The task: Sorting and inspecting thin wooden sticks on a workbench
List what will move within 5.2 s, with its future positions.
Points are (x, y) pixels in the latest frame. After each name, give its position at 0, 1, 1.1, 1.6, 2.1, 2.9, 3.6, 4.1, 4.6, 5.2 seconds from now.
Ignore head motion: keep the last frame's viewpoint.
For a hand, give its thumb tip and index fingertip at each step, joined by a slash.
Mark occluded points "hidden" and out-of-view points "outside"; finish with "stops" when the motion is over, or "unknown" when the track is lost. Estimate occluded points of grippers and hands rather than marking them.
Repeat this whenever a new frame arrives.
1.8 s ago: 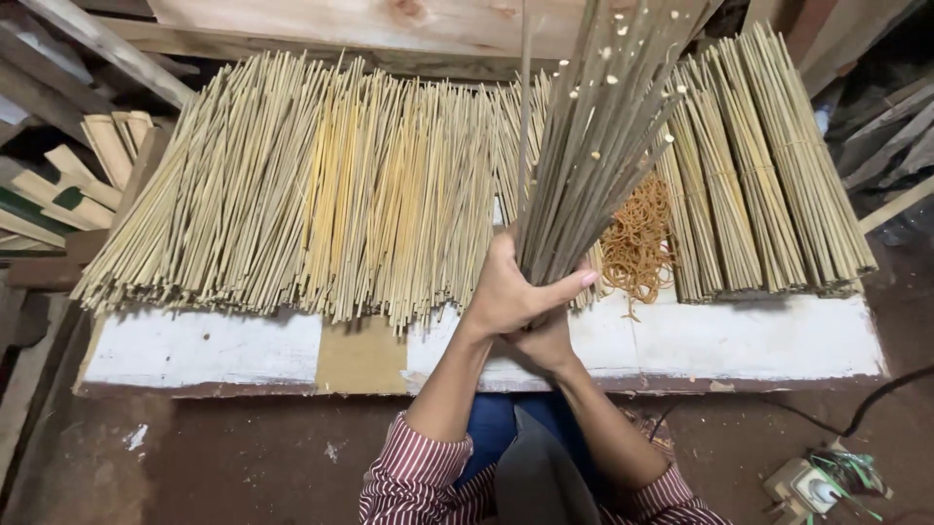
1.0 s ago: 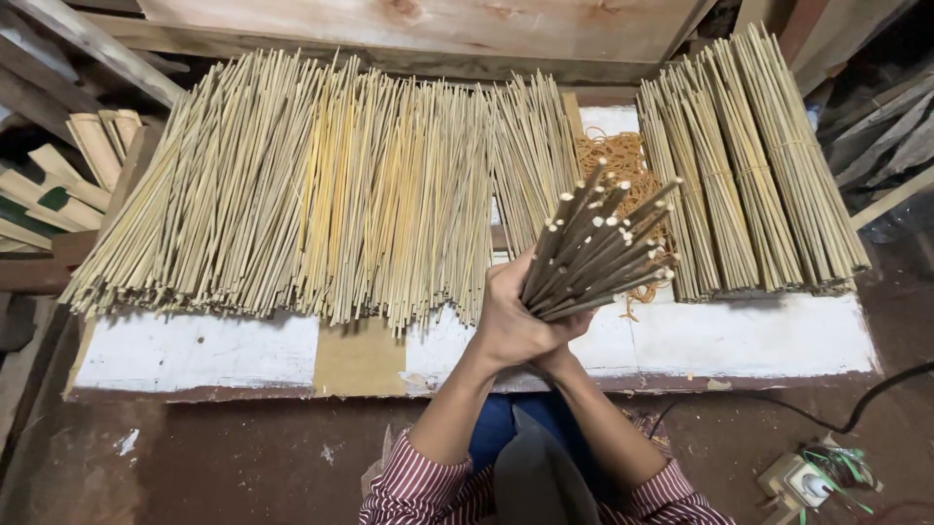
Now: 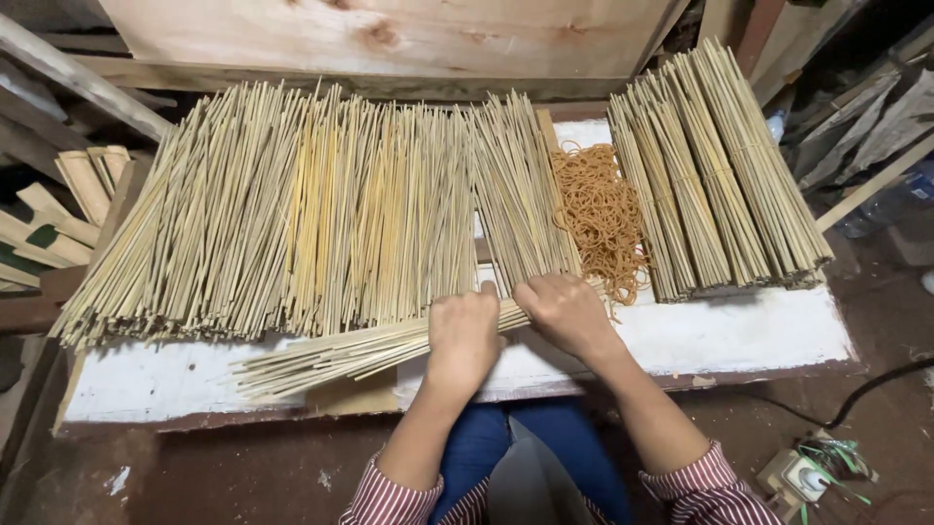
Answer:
bundle of thin wooden sticks: (409, 341) (438, 346) (434, 345) (435, 353) (451, 362) (478, 328) (402, 336) (449, 240) (506, 266) (459, 263)
orange rubber band: hidden (603, 261) (605, 263) (603, 277) (579, 316) (499, 304) (508, 318) (514, 327) (503, 327) (490, 328)
left hand: (497, 344)/(486, 308) (485, 338)/(479, 314) (484, 337)/(478, 313) (482, 346)/(478, 320) (472, 362)/(491, 328) (535, 313)/(502, 272) (480, 341)/(500, 309) (480, 212)/(466, 196) (544, 249)/(537, 249) (482, 260)/(479, 257)
right hand: (527, 295)/(530, 299) (594, 261)/(595, 254) (592, 265)/(595, 257) (620, 273)/(605, 256) (574, 356)/(552, 294) (649, 285)/(627, 272) (539, 360)/(548, 328) (513, 317)/(522, 328) (504, 354)/(511, 354) (501, 416)/(507, 403)

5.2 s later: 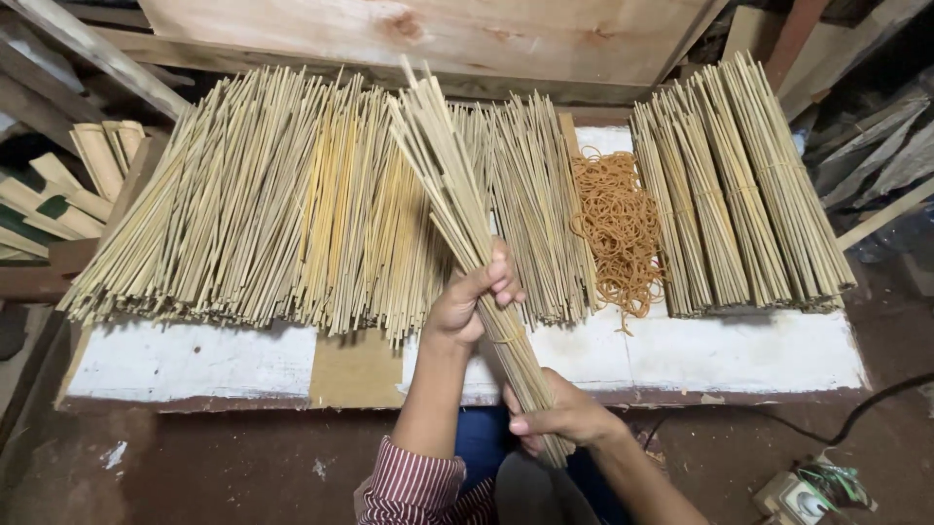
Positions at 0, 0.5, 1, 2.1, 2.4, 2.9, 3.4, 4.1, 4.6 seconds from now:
bundle of thin wooden sticks: (479, 270) (515, 256) (488, 274) (613, 219) (850, 135) (792, 166) (802, 176) stops
orange rubber band: (505, 338) (530, 324) hidden (618, 248) (851, 161) (826, 168) (803, 176) stops
left hand: (503, 269)/(500, 266) (556, 313)/(551, 276) (527, 269)/(519, 259) (669, 238)/(588, 206) (881, 212)/(825, 145) (844, 209)/(832, 190) (789, 263)/(789, 233) (445, 273)/(439, 261) (421, 285)/(430, 279)
right hand: (510, 429)/(516, 414) (510, 382)/(520, 373) (511, 410)/(515, 395) (618, 359)/(646, 310) (815, 246)/(864, 207) (815, 218)/(816, 206) (803, 238)/(844, 212) (465, 289)/(460, 278) (452, 282)/(449, 273)

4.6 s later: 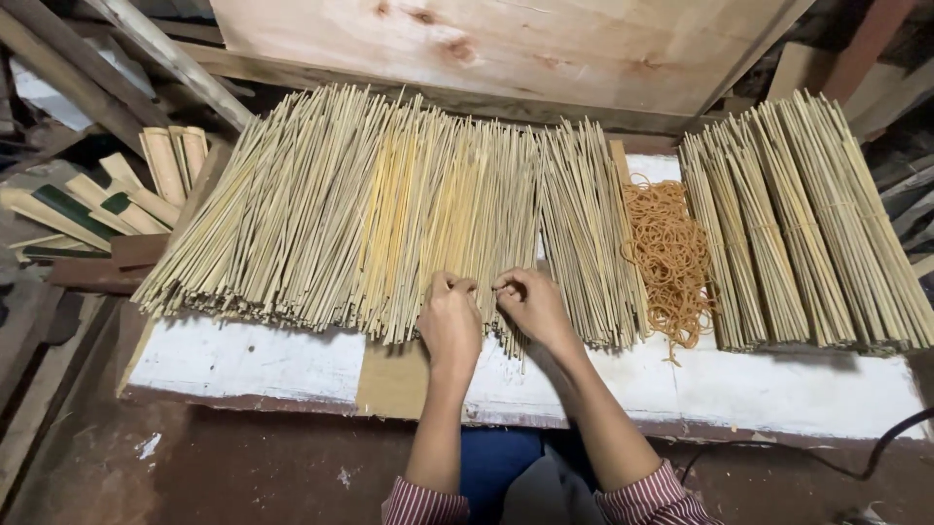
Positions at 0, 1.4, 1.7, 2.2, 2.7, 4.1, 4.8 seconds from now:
pair of thin wooden sticks: (493, 241) (579, 223) (691, 252) (697, 297) (705, 295) stops
pair of thin wooden sticks: hidden hidden hidden hidden (514, 260) (698, 304) (698, 304)
left hand: (465, 301)/(474, 296) (547, 326)/(544, 332) (664, 374)/(660, 361) (659, 384)/(651, 377) (502, 326)/(493, 315) (605, 345)/(604, 333) (489, 318)/(486, 305)
right hand: (495, 300)/(493, 291) (550, 321)/(550, 302) (666, 356)/(673, 333) (667, 352)/(694, 338) (511, 309)/(513, 298) (659, 345)/(668, 329) (513, 318)/(520, 298)

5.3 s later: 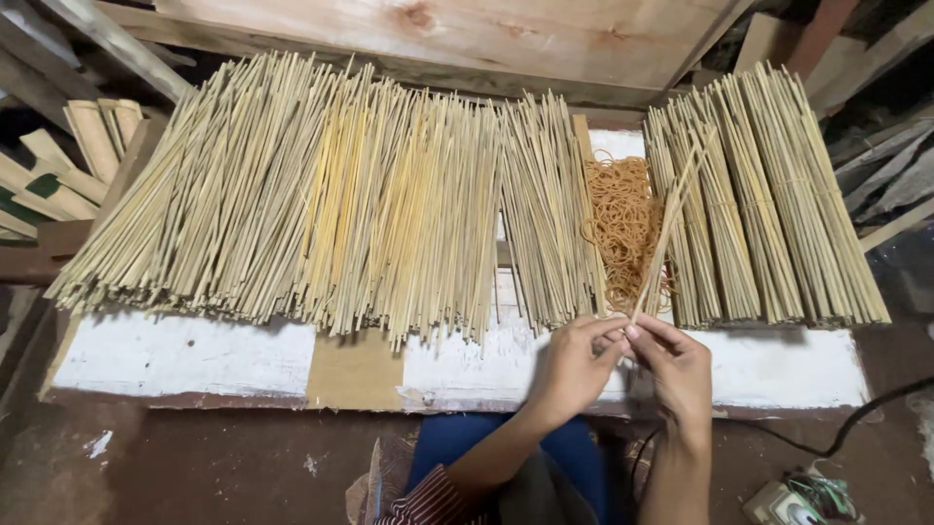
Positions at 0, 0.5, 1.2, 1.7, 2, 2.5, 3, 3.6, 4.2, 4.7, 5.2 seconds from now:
pair of thin wooden sticks: (661, 245) (655, 286) hidden hidden hidden hidden hidden hidden hidden hidden hidden
pair of thin wooden sticks: hidden hidden (505, 227) (673, 269) (655, 291) hidden hidden hidden hidden hidden hidden
pair of thin wooden sticks: hidden hidden hidden hidden hidden (486, 232) (501, 243) (695, 283) (639, 299) (639, 299) hidden
pair of thin wooden sticks: hidden hidden hidden hidden hidden hidden hidden hidden (498, 228) (497, 241) (660, 206)
left hand: (620, 349)/(630, 324) (500, 294)/(496, 283) (501, 317)/(504, 301) (632, 367)/(636, 338) (485, 293)/(480, 283) (469, 293)/(469, 290) (464, 305)/(464, 288) (648, 374)/(651, 356) (496, 307)/(493, 304) (509, 308)/(497, 287) (625, 361)/(621, 331)
right hand: (628, 331)/(637, 316) (553, 310)/(555, 302) (502, 293)/(507, 277) (646, 344)/(662, 327) (524, 293)/(526, 281) (479, 274)/(489, 260) (484, 271)/(481, 260) (671, 322)/(680, 312) (511, 279)/(512, 272) (505, 285)/(503, 266) (625, 334)/(632, 310)

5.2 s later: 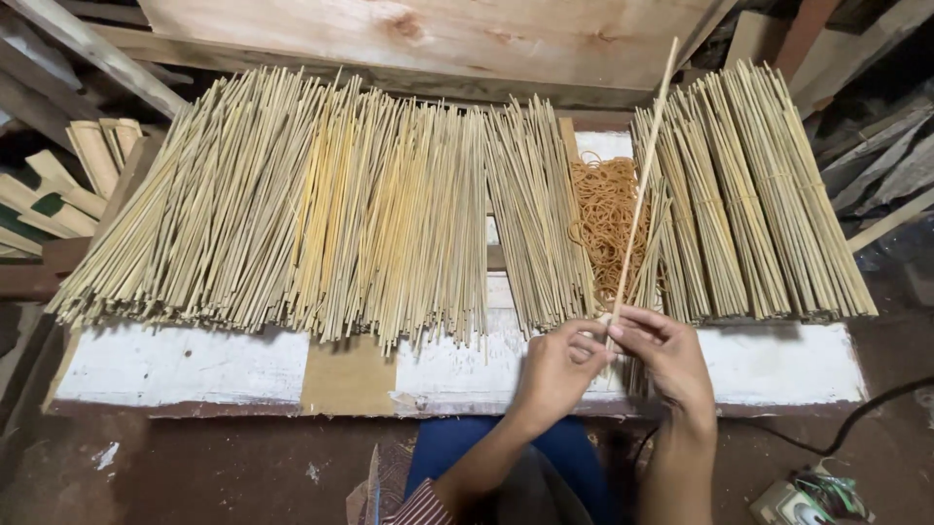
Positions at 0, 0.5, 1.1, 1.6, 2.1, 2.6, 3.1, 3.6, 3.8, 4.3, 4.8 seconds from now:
pair of thin wooden sticks: (641, 204) (648, 284) hidden hidden hidden hidden hidden hidden hidden hidden hidden
pair of thin wooden sticks: hidden hidden (482, 236) (556, 223) (671, 250) (634, 287) hidden hidden hidden hidden hidden
pair of thin wooden sticks: hidden hidden hidden hidden hidden (480, 225) (477, 230) (666, 248) (654, 258) stops
pair of thin wooden sticks: hidden hidden hidden hidden hidden hidden hidden hidden hidden (476, 230) (519, 196)
left hand: (611, 359)/(606, 329) (510, 315)/(509, 311) (488, 328)/(481, 317) (540, 340)/(532, 329) (643, 359)/(630, 348) (477, 315)/(479, 311) (480, 318)/(475, 309) (632, 366)/(630, 346) (600, 347)/(590, 357) (472, 316)/(473, 307) (505, 317)/(505, 306)
right hand: (612, 333)/(619, 308) (553, 307)/(555, 293) (486, 299)/(487, 281) (539, 284)/(551, 265) (634, 331)/(651, 314) (491, 289)/(488, 282) (484, 290)/(489, 271) (641, 325)/(651, 312) (622, 307)/(635, 292) (478, 284)/(476, 265) (505, 294)/(514, 272)

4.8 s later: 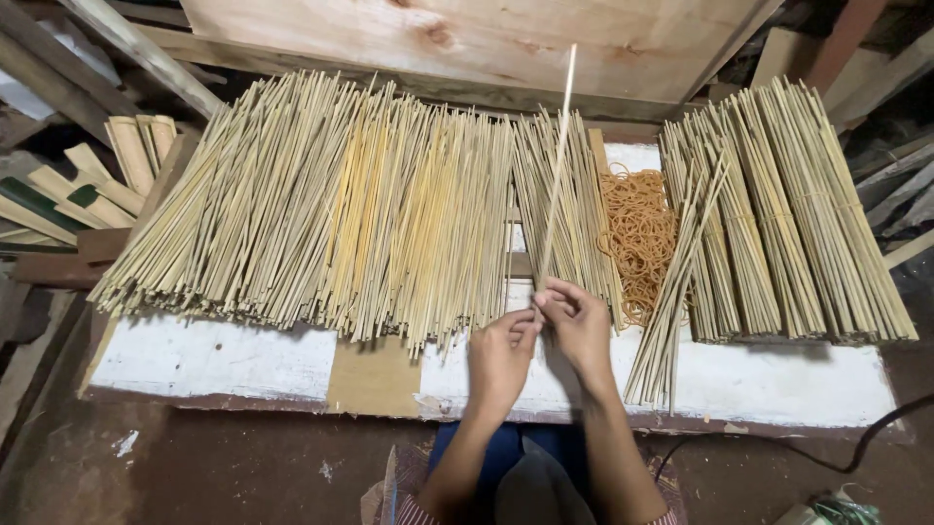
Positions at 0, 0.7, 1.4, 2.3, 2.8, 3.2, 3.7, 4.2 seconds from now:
pair of thin wooden sticks: (555, 204) (677, 290) hidden hidden hidden hidden hidden hidden
pair of thin wooden sticks: hidden (510, 238) (517, 270) (682, 280) hidden hidden hidden hidden
pair of thin wooden sticks: hidden hidden hidden hidden (511, 247) (514, 252) (512, 239) (698, 264)
left hand: (536, 324)/(535, 313) (552, 328)/(555, 318) (524, 334)/(520, 314) (580, 340)/(578, 341) (497, 323)/(490, 313) (499, 298)/(504, 290) (463, 275)/(465, 273) (648, 368)/(650, 352)
right hand: (536, 301)/(544, 279) (566, 305)/(564, 294) (523, 311)/(528, 286) (597, 305)/(603, 297) (503, 292)/(509, 273) (501, 297)/(505, 278) (504, 291)/(515, 275) (665, 328)/(685, 323)

